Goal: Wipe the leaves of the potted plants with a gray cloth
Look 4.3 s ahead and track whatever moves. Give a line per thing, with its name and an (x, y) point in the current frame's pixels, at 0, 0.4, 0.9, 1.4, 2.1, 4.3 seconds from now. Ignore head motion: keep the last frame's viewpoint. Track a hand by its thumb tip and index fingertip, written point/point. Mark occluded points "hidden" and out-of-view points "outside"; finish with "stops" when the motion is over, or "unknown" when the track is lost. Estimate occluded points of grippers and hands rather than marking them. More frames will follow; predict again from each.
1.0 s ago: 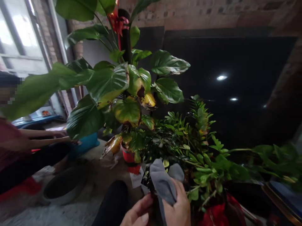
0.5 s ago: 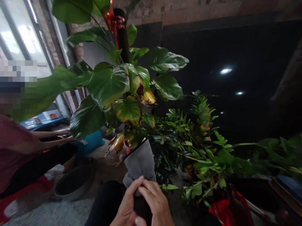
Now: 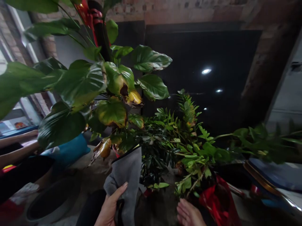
gray cloth: (126, 182) (128, 153) (146, 173) (142, 171) (113, 133) (147, 179)
stem with yellow-green leaf: hidden (117, 198) (161, 165) (156, 182) (127, 124) (161, 174)
left hand: (129, 183)/(126, 178) (133, 154)/(128, 150) (134, 176)/(134, 172) (128, 168)/(129, 167) (103, 146)/(103, 144) (137, 183)/(138, 180)

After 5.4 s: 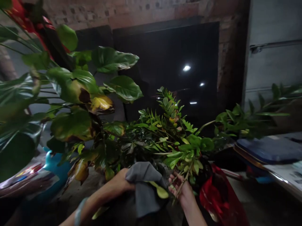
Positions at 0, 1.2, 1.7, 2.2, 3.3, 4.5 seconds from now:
gray cloth: (146, 185) hidden (165, 162) hidden (140, 170) (114, 194)
stem with yellow-green leaf: (159, 190) hidden (182, 176) hidden (157, 175) hidden
right hand: (175, 171)/(175, 172) (181, 165)/(179, 169) (185, 168)/(181, 171) (184, 168)/(180, 170) (179, 166)/(179, 168) (165, 168)/(164, 171)

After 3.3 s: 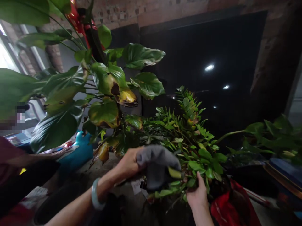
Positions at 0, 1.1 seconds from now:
gray cloth: (158, 164) (133, 179)
left hand: (144, 154)/(146, 152) (124, 173)/(129, 169)
right hand: (195, 171)/(193, 172) (178, 169)/(177, 171)

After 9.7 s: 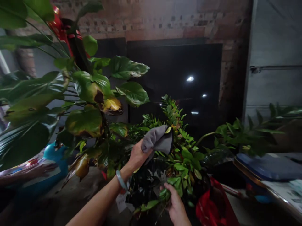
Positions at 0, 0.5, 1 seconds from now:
gray cloth: (158, 140) (150, 153) hidden
stem with yellow-green leaf: (168, 130) (166, 148) hidden
left hand: (150, 151)/(150, 147) (146, 162)/(143, 160) unknown

